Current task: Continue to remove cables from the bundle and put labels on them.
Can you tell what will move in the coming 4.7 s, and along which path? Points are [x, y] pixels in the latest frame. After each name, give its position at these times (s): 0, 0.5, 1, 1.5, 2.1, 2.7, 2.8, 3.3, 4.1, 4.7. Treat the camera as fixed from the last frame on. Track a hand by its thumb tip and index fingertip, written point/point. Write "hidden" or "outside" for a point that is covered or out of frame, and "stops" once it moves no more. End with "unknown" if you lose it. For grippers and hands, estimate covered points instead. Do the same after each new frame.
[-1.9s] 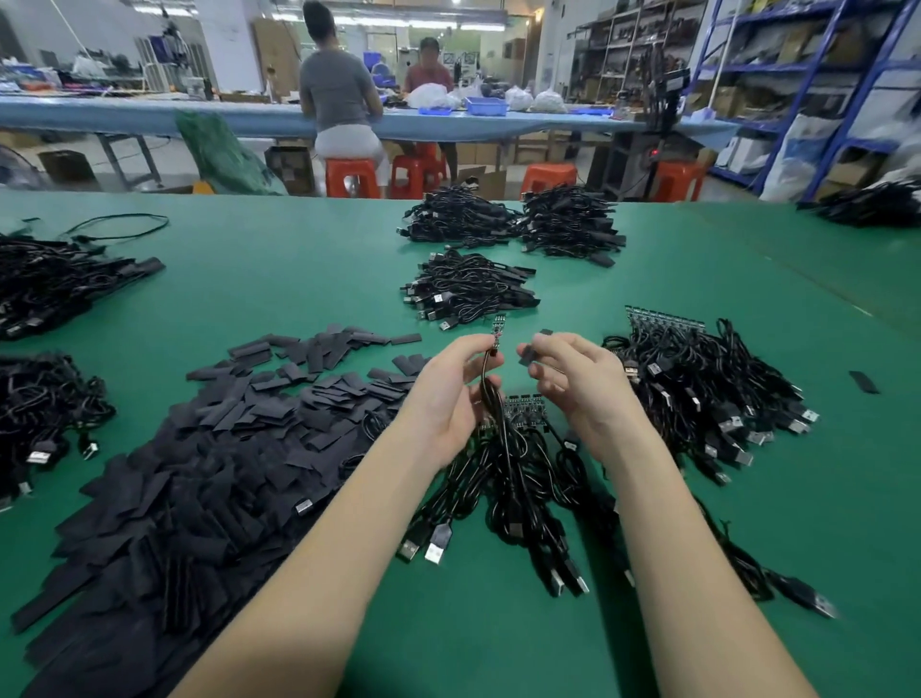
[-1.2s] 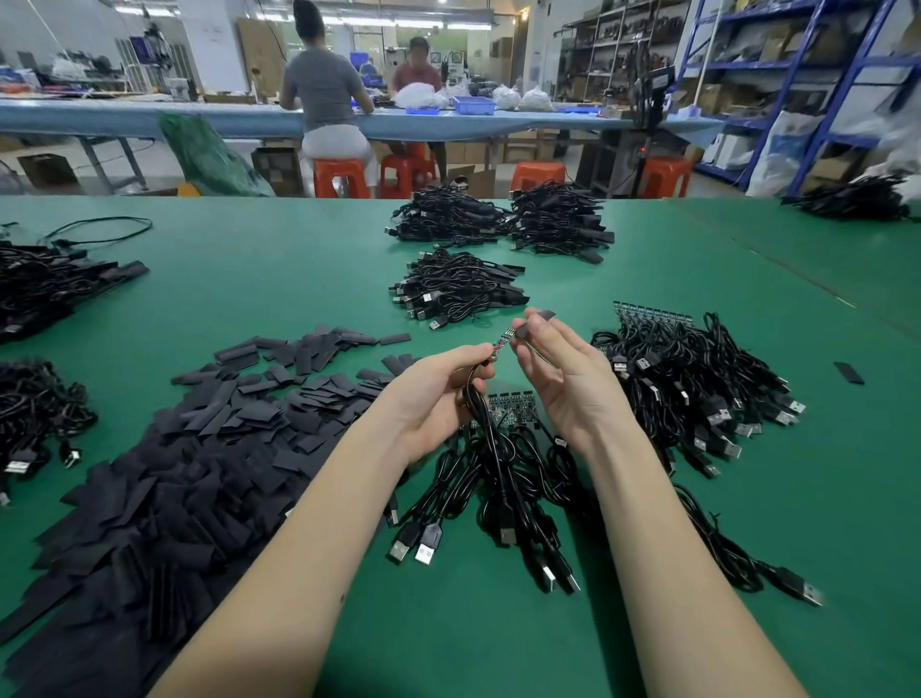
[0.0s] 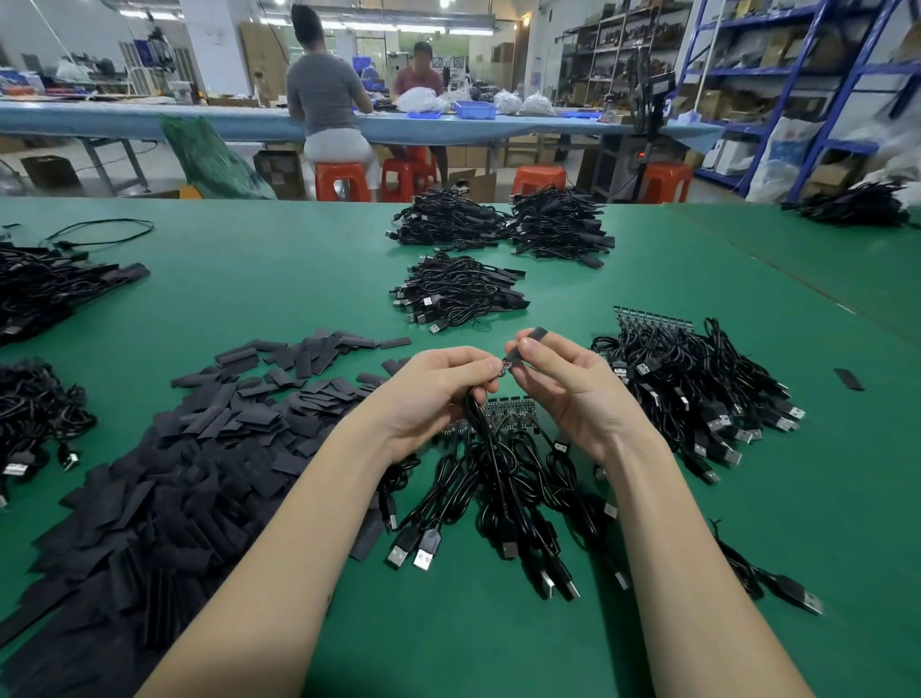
coiled black USB cable: [481, 425] [486, 422] [492, 421] [493, 420] [497, 418] [497, 416] [497, 415] [496, 414] [484, 338] [484, 319]
flat black sleeve label: [528, 343] [533, 341] [526, 344] [518, 345] [516, 348] [517, 347] [515, 347] [513, 346] [549, 271] [516, 314]
left hand: [499, 370]/[504, 374] [507, 372]/[496, 365] [508, 368]/[502, 360] [504, 370]/[496, 362] [507, 368]/[499, 360] [507, 370]/[499, 362] [507, 370]/[499, 361] [506, 366]/[498, 358] [488, 333]/[490, 327] [491, 326]/[476, 329]
right hand: [522, 345]/[517, 337] [530, 339]/[523, 341] [523, 342]/[515, 344] [513, 347]/[505, 349] [518, 337]/[523, 320] [522, 332]/[526, 319] [520, 334]/[525, 315] [520, 333]/[520, 322] [577, 304]/[573, 313] [536, 340]/[534, 342]

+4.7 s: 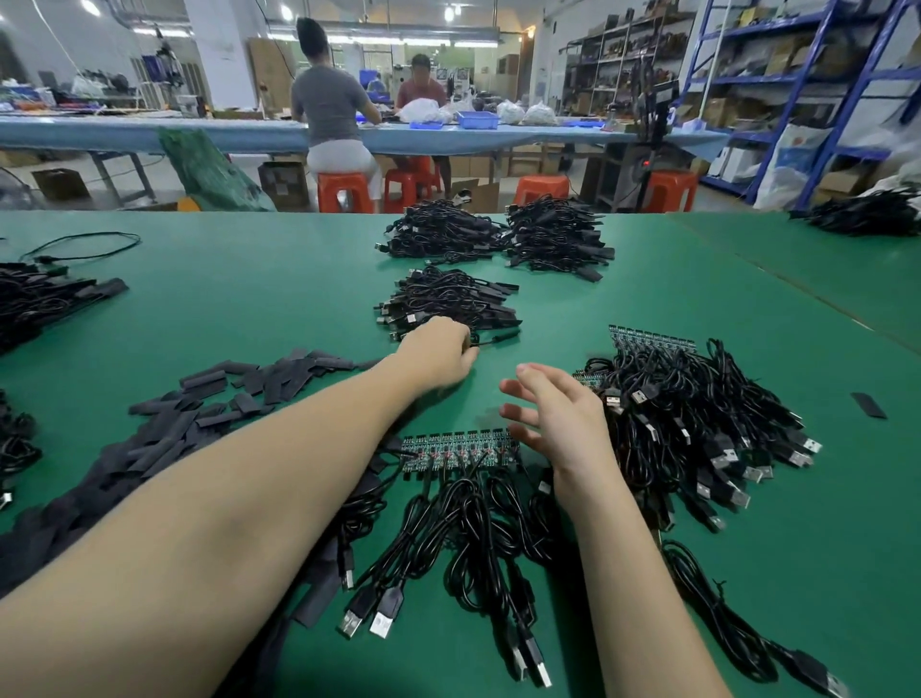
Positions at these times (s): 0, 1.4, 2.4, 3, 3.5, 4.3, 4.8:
bundle of black USB cables on circuit board strip: [460, 525] [459, 535] [453, 556] stops
coiled black USB cable: [468, 340] [434, 343] stops
coiled black USB cable: hidden [545, 534] [510, 457] [467, 496] [496, 471] stops
flat black sleeve label: hidden hidden hidden hidden [394, 337] [513, 363] [529, 357]
left hand: [477, 346]/[462, 349] [498, 417]/[507, 419] [494, 400]/[490, 392] [471, 403]/[478, 395] [476, 409]/[478, 386] [493, 395]/[496, 389] [484, 396]/[486, 395]
right hand: [519, 366]/[516, 368] [503, 417]/[500, 412] [490, 352]/[502, 348] [353, 396]/[362, 382] [387, 350]/[385, 343] [510, 363]/[504, 349] [516, 368]/[518, 350]

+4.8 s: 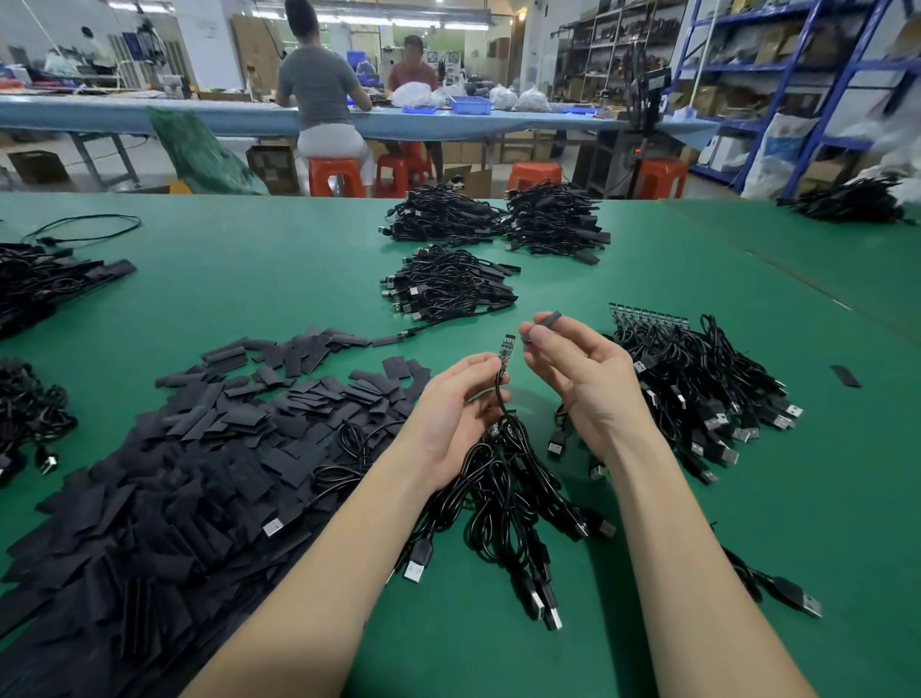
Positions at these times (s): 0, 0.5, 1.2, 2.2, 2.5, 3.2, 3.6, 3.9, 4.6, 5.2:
coiled black USB cable: [509, 432] [507, 431] [510, 435] [514, 434] [513, 428] [512, 420] [506, 376] [479, 287] [463, 299] hidden
flat black sleeve label: [543, 327] [541, 330] [542, 352] [540, 358] [527, 350] [521, 344] [542, 298] [528, 271] [498, 306] [497, 306]
left hand: [498, 365]/[501, 363] [508, 370]/[510, 370] [518, 379]/[501, 372] [522, 387]/[518, 379] [519, 383]/[510, 371] [516, 372]/[508, 364] [519, 372]/[497, 350] [471, 300]/[466, 291] [432, 305]/[444, 308] [487, 381]/[490, 393]
right hand: [531, 336]/[532, 321] [534, 344]/[531, 326] [536, 361]/[528, 347] [532, 359]/[522, 361] [523, 348]/[525, 334] [517, 344]/[524, 323] [577, 314]/[578, 309] [545, 334]/[537, 337] [516, 356]/[506, 359] [494, 394]/[504, 399]

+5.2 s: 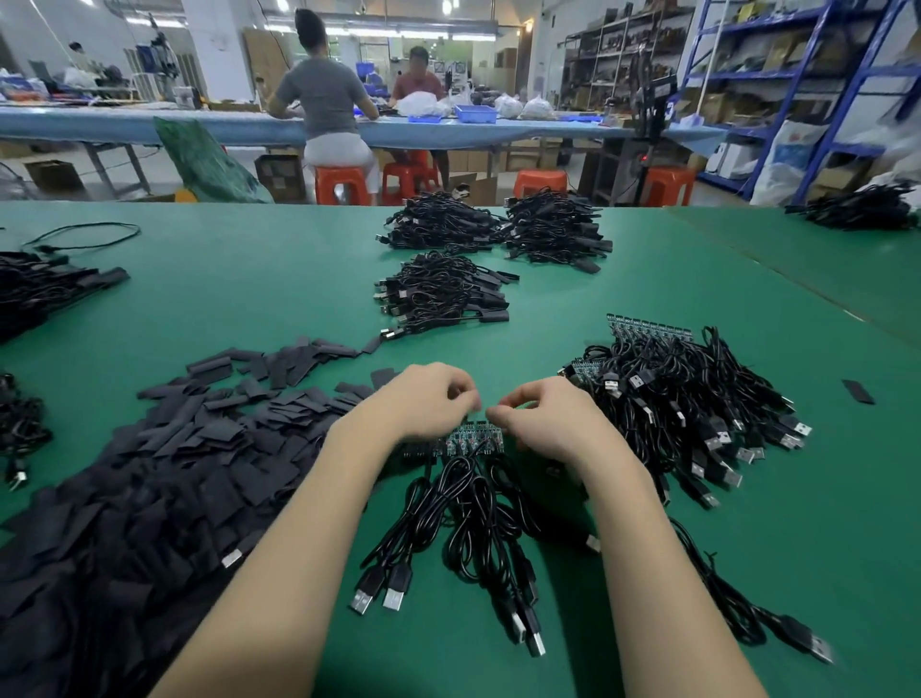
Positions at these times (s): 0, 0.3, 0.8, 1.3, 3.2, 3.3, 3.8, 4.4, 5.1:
bundle of black USB cables on circuit board strip: [458, 511] [455, 503] [441, 505] [463, 543] stops
coiled black USB cable: [515, 501] [525, 491] [522, 487] [516, 422] hidden hidden [477, 431] [472, 431] [469, 433]
flat black sleeve label: hidden hidden hidden hidden hidden hidden [467, 292] [525, 329] [529, 326]
left hand: [476, 395]/[479, 407] [487, 408]/[483, 408] [490, 405]/[494, 401] [500, 391]/[520, 382] unknown
right hand: [483, 409]/[494, 414] [484, 406]/[493, 397] [490, 397]/[488, 397] [510, 345]/[513, 346] [372, 382]/[376, 368] unknown

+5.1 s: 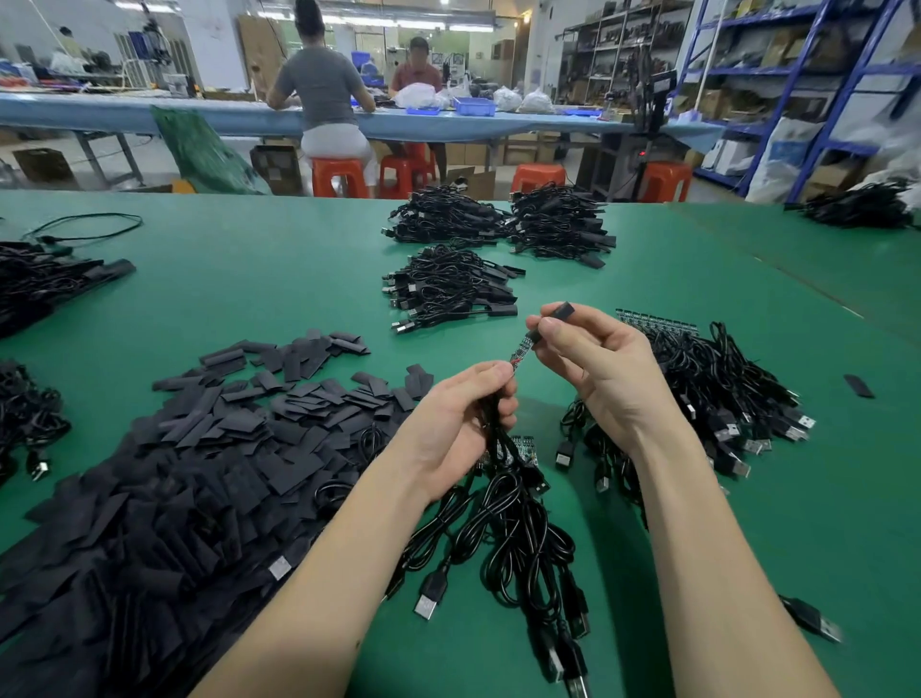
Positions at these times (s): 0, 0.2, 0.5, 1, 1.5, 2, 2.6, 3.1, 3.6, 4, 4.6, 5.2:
coiled black USB cable: [489, 425] [482, 422] [470, 423] [462, 422] [459, 411] [457, 409] [464, 396] [462, 397] [458, 396] [469, 393] [469, 312] [462, 297]
flat black sleeve label: [551, 321] [565, 324] [553, 335] [540, 341] [538, 335] [525, 336] [510, 336] [506, 334] [501, 335] [509, 333] [522, 298] [503, 294]
left hand: [517, 372]/[514, 375] [522, 372]/[520, 373] [509, 376]/[511, 377] [512, 370]/[508, 371] [504, 367]/[502, 362] [507, 360]/[503, 349] [497, 362]/[489, 347] [492, 359]/[487, 350] [488, 359]/[482, 348] [488, 374]/[472, 350] [466, 327]/[461, 309] [452, 302]/[456, 294]
right hand: [546, 330]/[543, 315] [562, 331]/[555, 314] [551, 343]/[547, 324] [532, 350]/[525, 329] [532, 336]/[524, 331] [518, 338]/[508, 335] [507, 334]/[507, 317] [503, 330]/[507, 308] [500, 329]/[504, 306] [510, 328]/[514, 305] [507, 359]/[513, 358] [495, 386]/[495, 390]

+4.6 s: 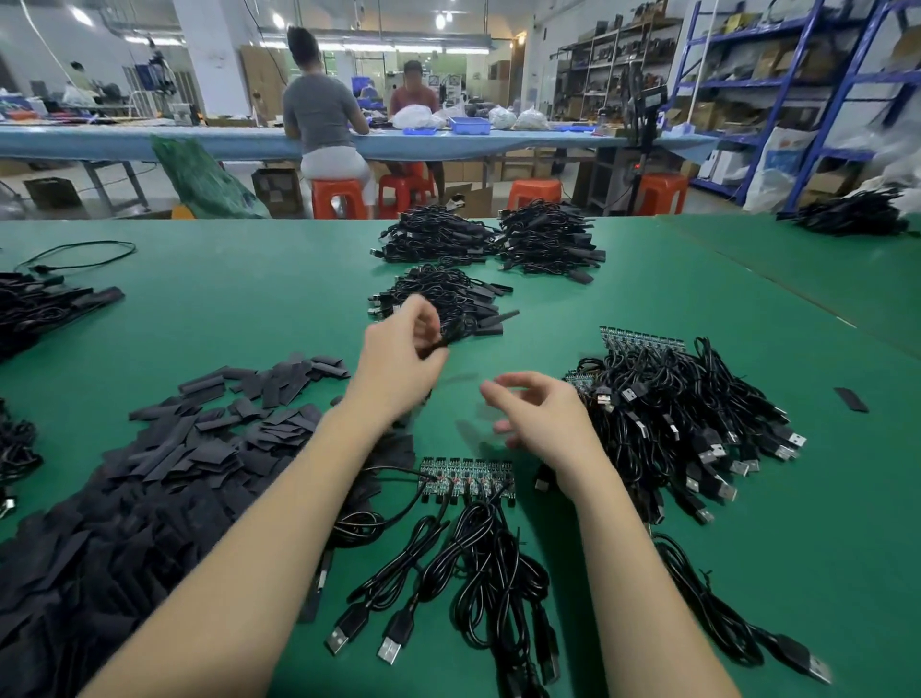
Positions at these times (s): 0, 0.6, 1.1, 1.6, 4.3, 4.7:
bundle of black USB cables on circuit board strip: [463, 554] [463, 554] [463, 554] [450, 535] [505, 568] [505, 568]
coiled black USB cable: [443, 335] [443, 318] [424, 334] stops
coiled black USB cable: hidden hidden hidden [482, 542] [475, 476] [475, 466]
flat black sleeve label: hidden hidden hidden hidden [429, 341] [521, 354]
left hand: [442, 350]/[436, 333] [434, 323]/[438, 315] [481, 422]/[484, 428] [480, 434]/[479, 424] [474, 393]/[482, 392] [478, 393]/[481, 398]
right hand: [483, 382]/[491, 381] [473, 410]/[473, 414] [486, 457]/[496, 458] [475, 426]/[483, 425] [424, 358]/[418, 335] [513, 352]/[524, 336]

